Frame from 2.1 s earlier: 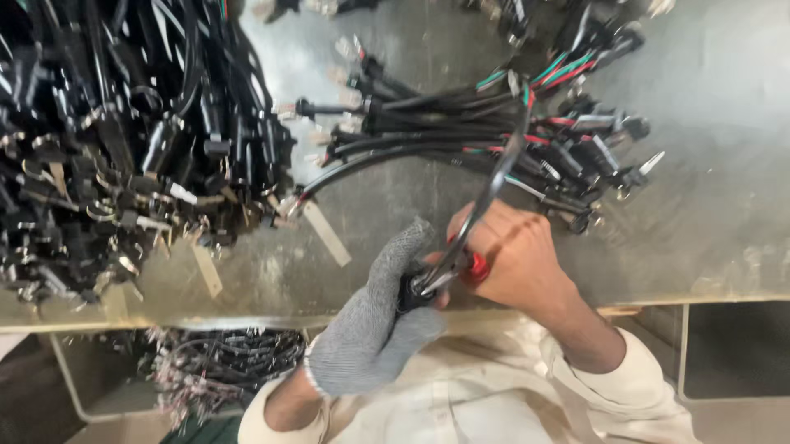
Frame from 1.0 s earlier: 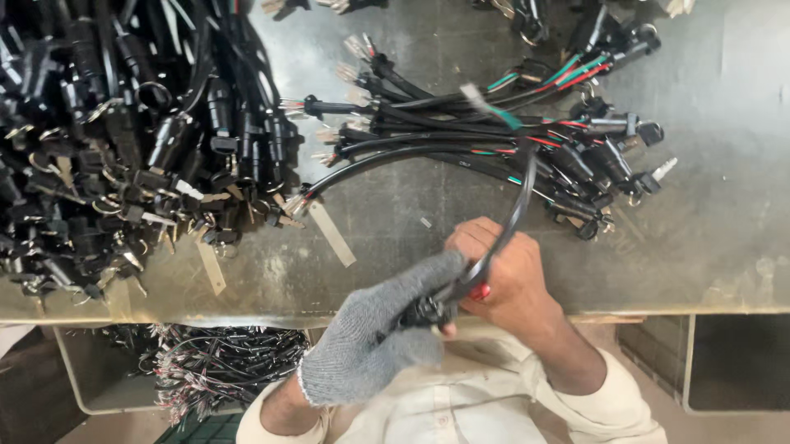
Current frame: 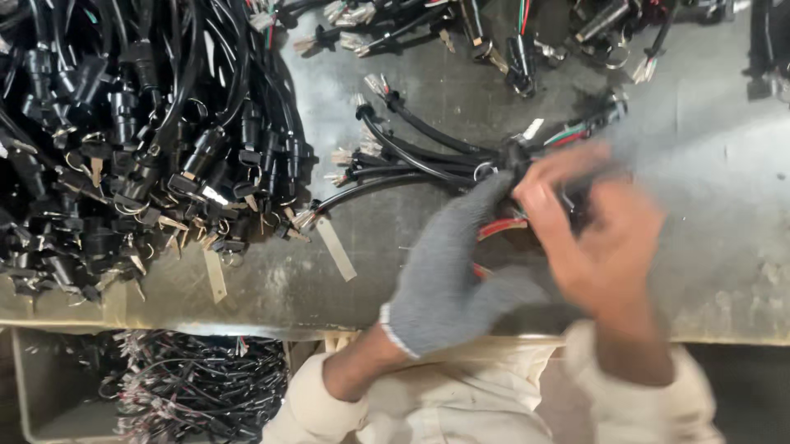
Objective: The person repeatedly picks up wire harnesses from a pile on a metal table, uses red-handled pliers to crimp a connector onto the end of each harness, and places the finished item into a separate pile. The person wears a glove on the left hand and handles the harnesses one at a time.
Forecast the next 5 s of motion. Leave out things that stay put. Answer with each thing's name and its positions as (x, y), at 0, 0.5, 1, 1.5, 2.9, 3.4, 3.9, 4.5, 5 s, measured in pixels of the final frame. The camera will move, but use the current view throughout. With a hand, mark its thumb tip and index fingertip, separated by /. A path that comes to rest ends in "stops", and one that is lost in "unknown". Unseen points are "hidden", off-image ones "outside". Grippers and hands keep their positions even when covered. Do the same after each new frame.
red-handled pliers: (484, 244) (484, 244) (484, 244) (484, 244) (484, 244) (484, 244) (484, 244) (484, 244) (507, 254)
black wire harness with key switch: (605, 173) (609, 217) (588, 275) (383, 228) (312, 283) (313, 235) (307, 344) (357, 122) (517, 165)
black wire harness with key switch: (444, 176) (412, 181) stops
left hand: (529, 274)/(492, 185) (527, 284)/(517, 228) (501, 321)/(499, 263) (460, 334)/(456, 288) (451, 282)/(411, 208) (455, 270)/(436, 233) (434, 355)/(448, 314) (396, 242)/(400, 215) (424, 295)/(434, 248)
right hand: (545, 193)/(550, 194) (622, 225)/(552, 212) (558, 335)/(539, 294) (492, 303)/(506, 256) (469, 274)/(455, 238) (457, 267)/(448, 268) (440, 353)/(451, 327) (416, 295)/(454, 220) (474, 285)/(469, 234)

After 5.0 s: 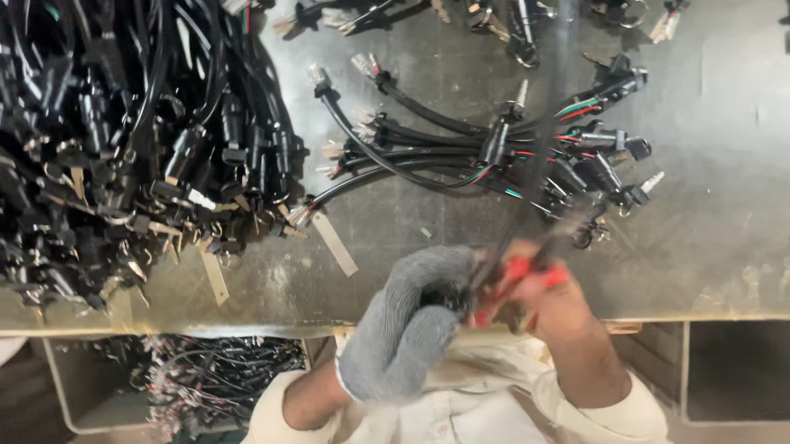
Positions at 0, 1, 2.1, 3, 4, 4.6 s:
red-handled pliers: (525, 271) (477, 274) (473, 291) (489, 226) stops
black wire harness with key switch: (533, 179) (485, 165) (576, 182) hidden hidden hidden
black wire harness with key switch: (413, 179) (413, 179) (413, 179) (413, 179) (581, 334) (591, 306)
left hand: (438, 322)/(446, 271) (453, 323)/(420, 245) (451, 310)/(429, 250) (180, 177)/(173, 140) (533, 284)/(542, 269) (576, 319)/(559, 265)
right hand: (490, 304)/(483, 250) (454, 290)/(470, 258) (453, 285)/(474, 271) (444, 246)/(468, 203) (485, 373)/(487, 337) (609, 327)/(595, 247)

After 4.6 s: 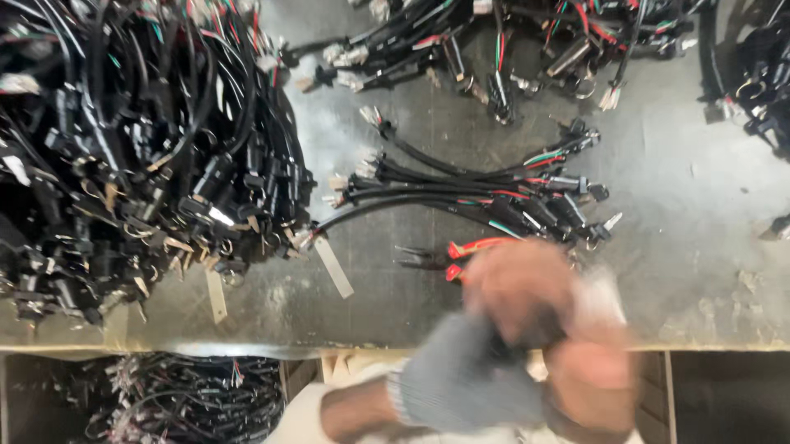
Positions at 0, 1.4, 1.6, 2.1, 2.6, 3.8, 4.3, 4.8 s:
red-handled pliers: (459, 260) (459, 260) (459, 260) (459, 260) (459, 260) (471, 251) (480, 263) (474, 315)
black wire harness with key switch: (543, 327) (386, 221) (390, 220) (404, 237) (385, 293) (525, 233) (478, 194) (519, 289)
left hand: (529, 335)/(517, 293) (460, 300)/(412, 230) (457, 296)/(423, 228) (460, 310)/(471, 270) (471, 339)/(479, 328) (445, 306)/(450, 279) (413, 282)/(430, 266) (429, 336)/(431, 279)
right hand: (538, 324)/(524, 265) (483, 301)/(465, 265) (466, 300)/(463, 268) (456, 312)/(442, 297) (472, 348)/(464, 311) (466, 283)/(471, 260) (469, 279)/(494, 251) (470, 331)/(466, 303)

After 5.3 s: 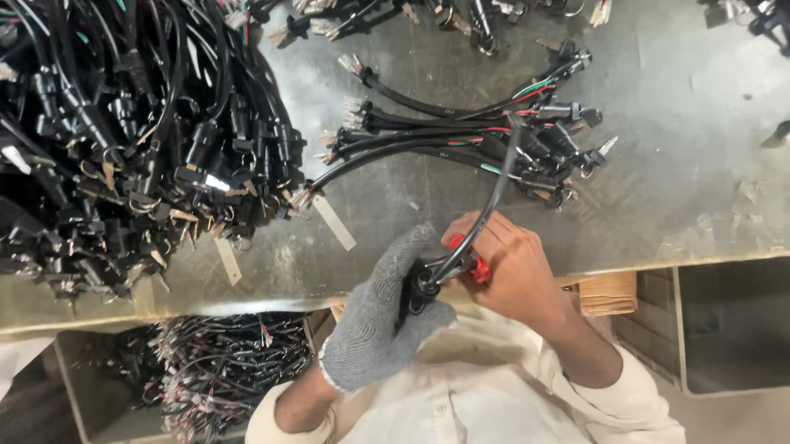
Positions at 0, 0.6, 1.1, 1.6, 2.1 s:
red-handled pliers: (469, 261) (479, 286) (484, 277) (465, 252) (458, 207)
black wire harness with key switch: (490, 210) (491, 211) (532, 210) (495, 184) hidden
left hand: (446, 313)/(421, 233) (441, 308)/(425, 270) (472, 314)/(457, 249) (453, 272)/(436, 219) (339, 159)/(277, 104)
right hand: (456, 270)/(454, 242) (471, 295)/(488, 281) (473, 281)/(494, 269) (459, 265)/(466, 236) (503, 110)/(504, 75)

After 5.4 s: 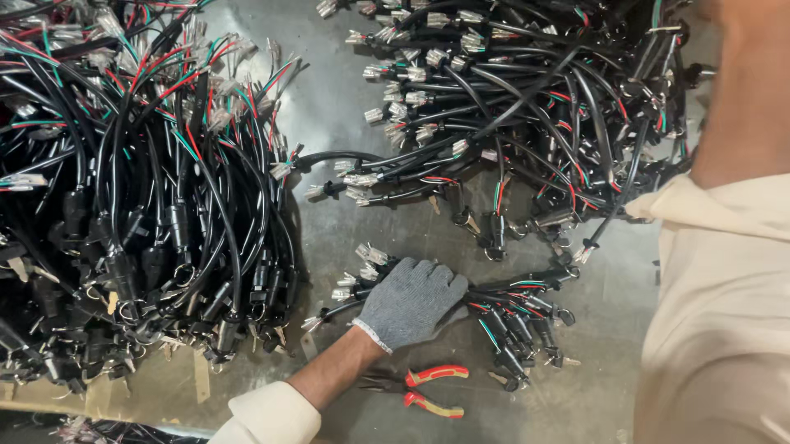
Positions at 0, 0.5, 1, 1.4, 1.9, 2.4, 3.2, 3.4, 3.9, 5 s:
bunch of black wire harnesses: hidden hidden (505, 290) (458, 309) stops
bunch of black wire harnesses: hidden hidden hidden hidden (600, 65) (617, 67) (642, 71) (631, 86) (563, 125) outside
left hand: (465, 313)/(458, 284) (464, 320)/(456, 293) (457, 415)/(477, 398) (466, 409)/(476, 333) (491, 255)/(503, 227) (490, 254)/(506, 224) (489, 251)/(507, 222) (490, 252)/(507, 224) (493, 254)/(509, 224) (493, 259)/(514, 226)

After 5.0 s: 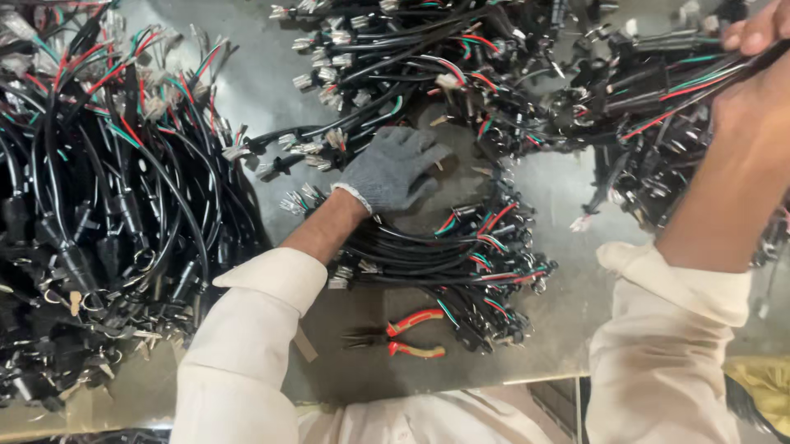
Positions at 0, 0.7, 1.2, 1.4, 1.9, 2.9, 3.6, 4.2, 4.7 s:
bunch of black wire harnesses: (722, 68) (439, 265) stops
small bunch of black wire harnesses: hidden hidden hidden hidden (552, 65) (536, 154) (426, 261) stops
bunch of black wire harnesses: hidden hidden hidden hidden hidden hidden (388, 40) (405, 20) (481, 23)
left hand: (433, 187)/(444, 151) (444, 367)/(451, 325) (450, 300)/(422, 235) (447, 313)/(420, 260) (446, 312)/(418, 263) (448, 314)/(429, 258) (394, 159)/(362, 111) (428, 47)/(413, 21) (495, 38)/(499, 0)
right hand: outside (398, 292)/(409, 217) (523, 132)/(526, 123) (594, 75)/(591, 69) (527, 59)/(533, 81) (559, 176)/(547, 163) (401, 291)/(424, 236) (398, 289)/(426, 237) (408, 313)/(441, 242)

